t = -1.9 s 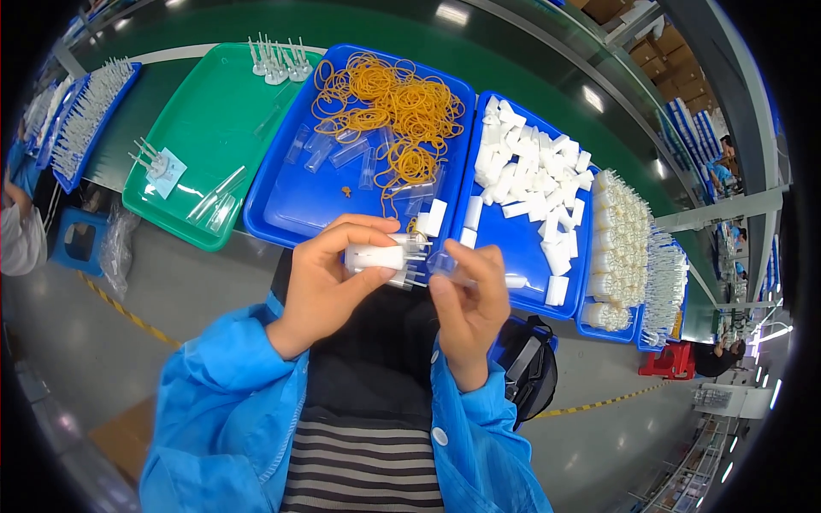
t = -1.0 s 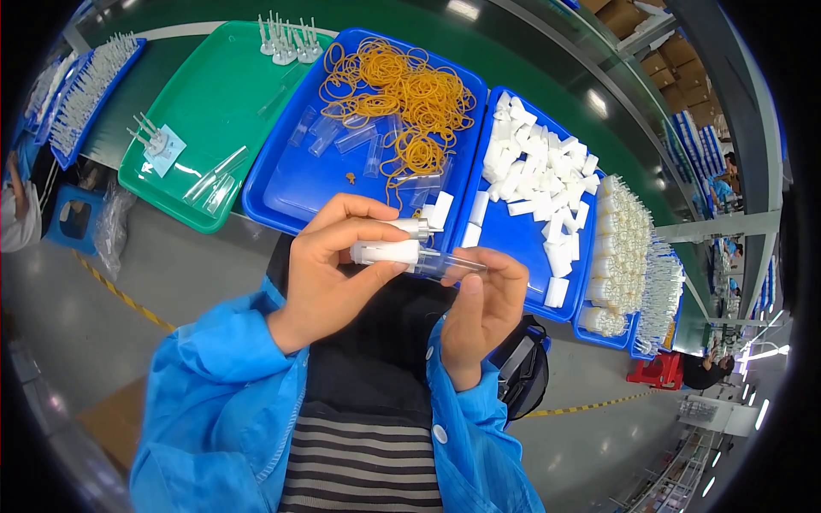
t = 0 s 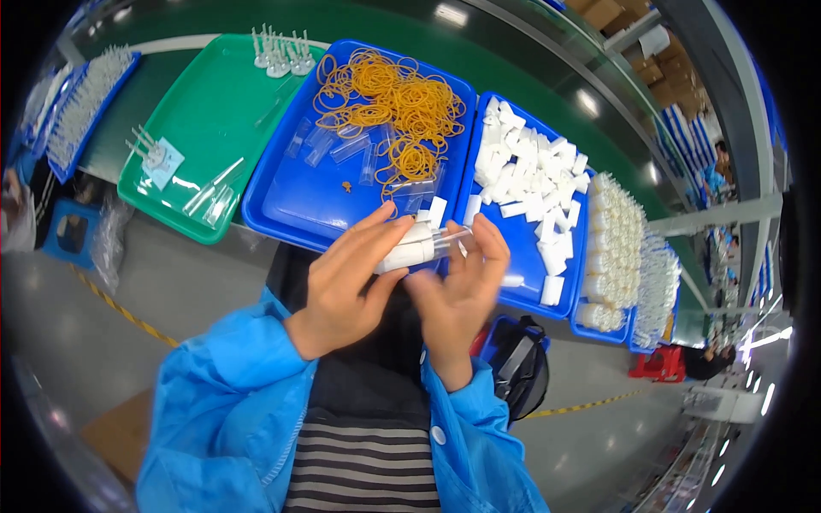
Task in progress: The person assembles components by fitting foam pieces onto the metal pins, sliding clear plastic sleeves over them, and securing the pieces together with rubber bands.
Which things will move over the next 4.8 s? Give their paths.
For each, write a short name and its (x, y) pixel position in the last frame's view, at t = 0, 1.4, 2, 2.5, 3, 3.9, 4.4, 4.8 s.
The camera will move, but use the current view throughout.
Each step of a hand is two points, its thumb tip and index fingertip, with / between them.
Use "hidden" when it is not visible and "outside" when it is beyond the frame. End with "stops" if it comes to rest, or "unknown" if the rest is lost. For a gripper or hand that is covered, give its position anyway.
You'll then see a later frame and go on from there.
white pin holder with foam pieces: (407, 249) (302, 215) (320, 214) (343, 230) (328, 226) (440, 299) (633, 343) hidden
clear plastic sleeve: (443, 244) (316, 204) hidden hidden hidden hidden hidden hidden
yellow rubber band: hidden (444, 154) (418, 185) (399, 217) (378, 255) (420, 288) hidden hidden
left hand: (403, 266)/(411, 224) (300, 237)/(292, 194) (297, 216)/(313, 192) (325, 240)/(332, 205) (288, 228)/(324, 191) (403, 282)/(434, 251) (437, 319)/(450, 284) (421, 264)/(439, 240)
right hand: (425, 260)/(479, 227) (444, 140)/(453, 151) (453, 148)/(440, 157) (341, 251)/(352, 181) (458, 279)/(437, 286) (397, 287)/(420, 269) (653, 338)/(647, 341) (628, 319)/(626, 310)

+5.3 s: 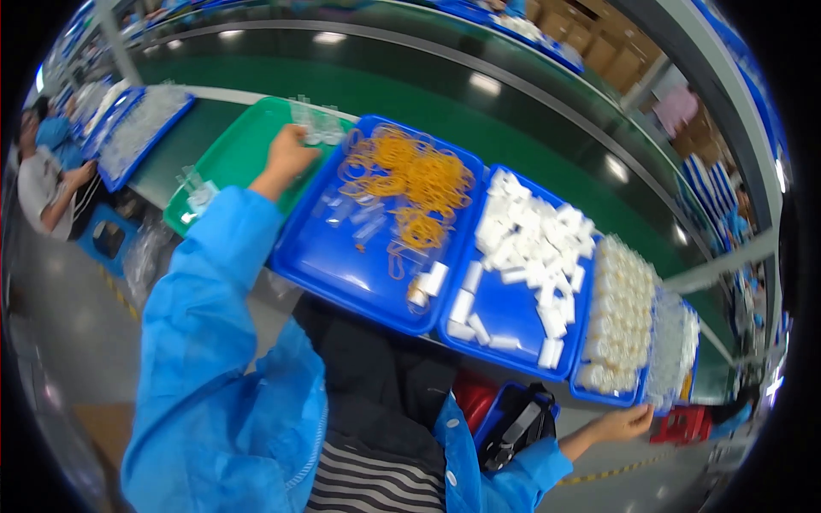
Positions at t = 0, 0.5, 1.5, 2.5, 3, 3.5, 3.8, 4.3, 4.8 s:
white pin holder: (312, 131) (321, 131) (424, 271) (450, 328) (435, 320) (431, 324) stops
white foam piece: (505, 342) (500, 353) (529, 329) (459, 334) (432, 324) (435, 338) stops
white foam piece: hidden hidden (488, 302) (488, 302) (488, 305) (513, 316) (485, 327) (477, 322) (443, 331)
left hand: (316, 152)/(303, 135) (335, 146)/(335, 134) (412, 300)/(419, 248) (430, 355)/(437, 316) (410, 336)/(417, 299) (412, 348)/(424, 305) (415, 350)/(423, 309) (414, 345)/(422, 307) (415, 346)/(426, 317)
right hand: (648, 409)/(653, 406) (514, 358)/(516, 345) (541, 338)/(552, 339) (472, 343)/(482, 328) (491, 329)/(502, 317) (512, 328)/(519, 319) (492, 340)/(503, 328) (484, 338)/(489, 330) (461, 341)/(473, 323)

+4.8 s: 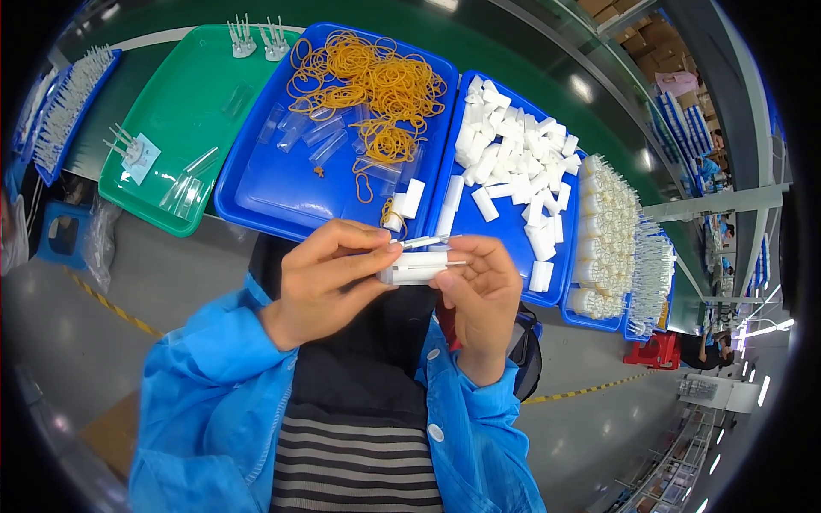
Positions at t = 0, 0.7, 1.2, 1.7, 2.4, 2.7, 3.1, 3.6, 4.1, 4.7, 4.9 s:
white pin holder: (410, 260) (401, 248) (408, 259) (410, 258) (409, 261) (394, 238) (385, 234) (399, 251) (402, 256) (410, 260) (407, 260)
white foam piece: (422, 260) (407, 253) hidden hidden hidden hidden hidden hidden hidden hidden hidden
white foam piece: (485, 204) (488, 214) (438, 261) (425, 264) (417, 261) (396, 231) hidden hidden hidden hidden hidden
white foam piece: (447, 255) (447, 255) (447, 255) (447, 255) (447, 255) (447, 255) (451, 256) (473, 250) (450, 249) (423, 254) (417, 258)
left hand: (391, 282)/(401, 247) (383, 262)/(386, 219) (388, 284)/(387, 243) (390, 286)/(390, 247) (388, 284)/(394, 245) (375, 257)/(377, 215) (366, 248)/(368, 208) (378, 274)/(380, 229) (380, 284)/(384, 249) (386, 287)/(395, 247) (387, 288)/(394, 248)
right hand: (444, 270)/(455, 246) (492, 221)/(494, 211) (456, 255)/(465, 245) (448, 255)/(459, 248) (441, 273)/(444, 247) (473, 238)/(485, 225) (458, 269)/(455, 246) (473, 250)/(474, 234) (464, 254)/(472, 237) (431, 265)/(452, 241) (436, 267)/(449, 245)

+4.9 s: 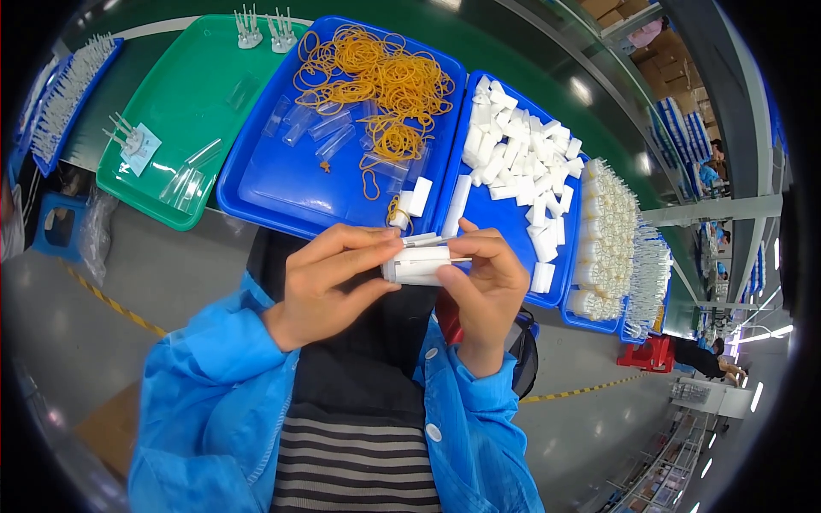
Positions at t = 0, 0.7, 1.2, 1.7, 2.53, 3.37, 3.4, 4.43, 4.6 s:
white pin holder: (414, 259) (394, 235) (394, 242) (403, 257) (401, 260) (396, 249) (403, 256) (371, 268) (319, 235)
white foam piece: (425, 256) (399, 235) hidden hidden hidden hidden hidden hidden hidden
white foam piece: (453, 219) (488, 233) (515, 232) (456, 254) (424, 260) (399, 255) (403, 261) hidden hidden
left hand: (393, 286)/(402, 246) (372, 259)/(376, 215) (367, 267)/(371, 221) (376, 283)/(381, 242) (378, 288)/(383, 264) (374, 274)/(381, 222) (372, 270)/(381, 216) (351, 268)/(375, 233) (309, 241)/(334, 202)
right hand: (443, 266)/(457, 245) (483, 236)/(487, 210) (510, 227)/(513, 212) (474, 244)/(486, 236) (450, 263)/(450, 246) (399, 301)/(490, 210) (402, 308)/(507, 203) (348, 249)/(342, 243) (354, 179)/(347, 160)

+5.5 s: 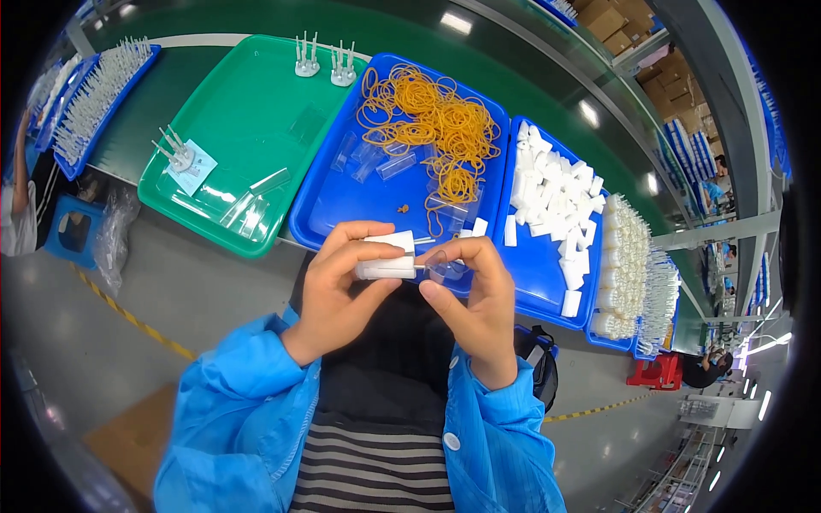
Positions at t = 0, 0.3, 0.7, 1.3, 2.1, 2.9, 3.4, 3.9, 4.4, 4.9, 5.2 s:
white pin holder: (389, 256) (402, 262) (403, 255) (411, 257) (417, 260) (419, 268) (422, 271) (429, 272) (429, 260) (373, 226) (374, 243)
clear plastic sleeve: (444, 268) (468, 273) (462, 278) (467, 286) (489, 266) (475, 276) (473, 277) (469, 263) (445, 250) (385, 230) hidden
left hand: (397, 282)/(402, 252) (410, 287)/(417, 261) (403, 272)/(408, 245) (415, 265)/(411, 237) (413, 274)/(418, 246) (415, 284)/(429, 255) (418, 286)/(432, 257) (421, 295)/(437, 257) (421, 285)/(424, 245) (370, 250)/(363, 208) (368, 264)/(363, 226)
right hand: (425, 282)/(437, 261) (456, 284)/(464, 260) (452, 287)/(463, 261) (454, 293)/(465, 268) (477, 279)/(493, 252) (489, 281)/(499, 257) (487, 281)/(499, 258) (474, 269)/(500, 240) (404, 278)/(467, 236) (458, 220)/(466, 197) (466, 214)/(472, 200)

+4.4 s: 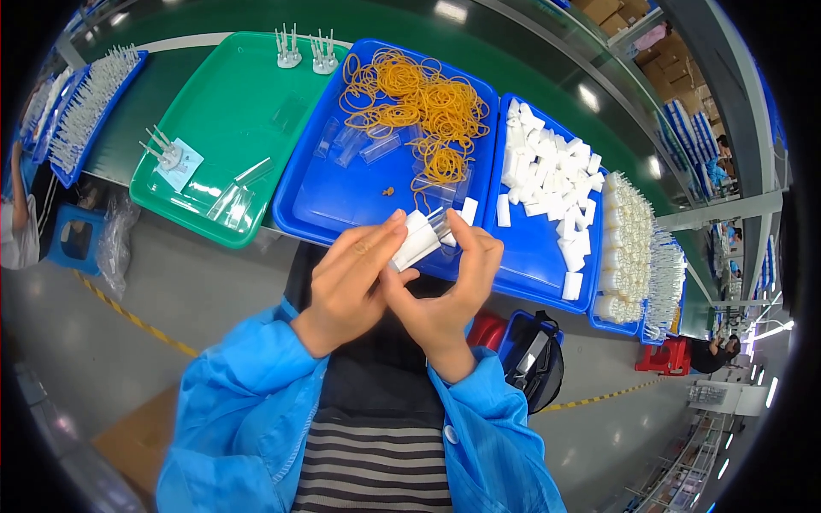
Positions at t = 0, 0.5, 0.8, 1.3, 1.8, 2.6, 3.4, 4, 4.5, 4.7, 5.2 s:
white pin holder: (413, 241) (355, 209) (356, 226) (371, 234) (358, 231) (376, 244) (389, 240) (386, 231) (289, 209) (283, 222) (322, 216)
clear plastic sleeve: (430, 230) (367, 213) hidden hidden hidden hidden hidden hidden hidden hidden hidden
clear plastic sleeve: hidden (434, 188) (446, 186) (434, 217) (431, 245) (440, 250) (434, 240) (400, 221) (301, 205) hidden hidden
clear plastic sleeve: (381, 149) (381, 149) (381, 149) (381, 149) (381, 149) (381, 149) (381, 149) (381, 149) (382, 162) (382, 169) (384, 190)
left hand: (408, 268)/(405, 225) (353, 234)/(343, 191) (351, 248)/(345, 210) (374, 261)/(372, 226) (364, 248)/(361, 220) (386, 266)/(383, 233) (394, 271)/(395, 234) (391, 257)/(372, 209) (291, 228)/(275, 192) (276, 238)/(268, 206) (324, 238)/(312, 207)
right hand: (390, 261)/(452, 213) (446, 200)/(453, 175) (455, 193)/(461, 179) (444, 219)/(429, 204) (449, 243)/(431, 222) (449, 250)/(463, 236) (429, 245)/(466, 215) (374, 255)/(418, 209) (355, 163)/(340, 140) (348, 177)/(346, 168) (381, 215)/(390, 194)

